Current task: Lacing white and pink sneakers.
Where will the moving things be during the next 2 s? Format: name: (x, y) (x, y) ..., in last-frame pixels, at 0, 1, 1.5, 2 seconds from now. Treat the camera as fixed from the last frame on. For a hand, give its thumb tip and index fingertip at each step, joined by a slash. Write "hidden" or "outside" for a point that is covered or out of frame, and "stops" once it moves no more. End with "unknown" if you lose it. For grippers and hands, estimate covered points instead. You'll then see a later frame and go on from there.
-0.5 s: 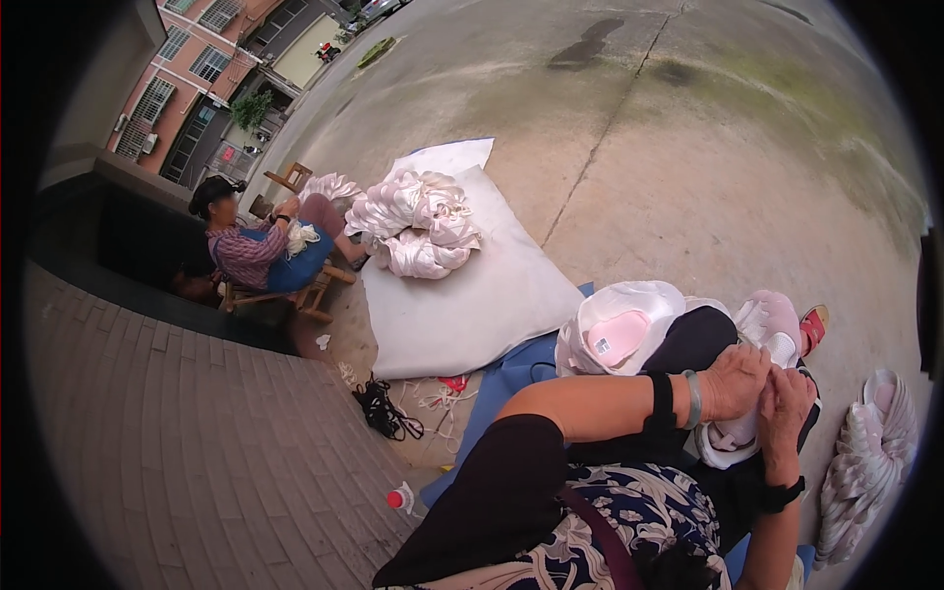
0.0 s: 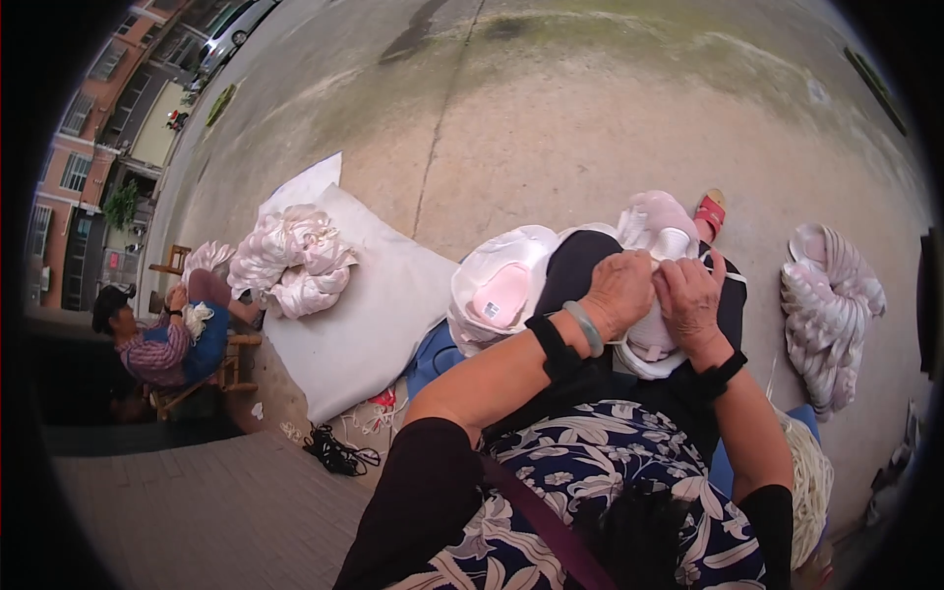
white shoelace: hidden (659, 255) (675, 296) (678, 284)
left hand: (645, 278)/(642, 269) (640, 275)/(647, 265) (641, 283)/(648, 263) (637, 252)/(632, 217)
right hand: (661, 277)/(665, 269) (649, 275)/(655, 272) (795, 438)/(797, 445) (706, 332)/(715, 310)

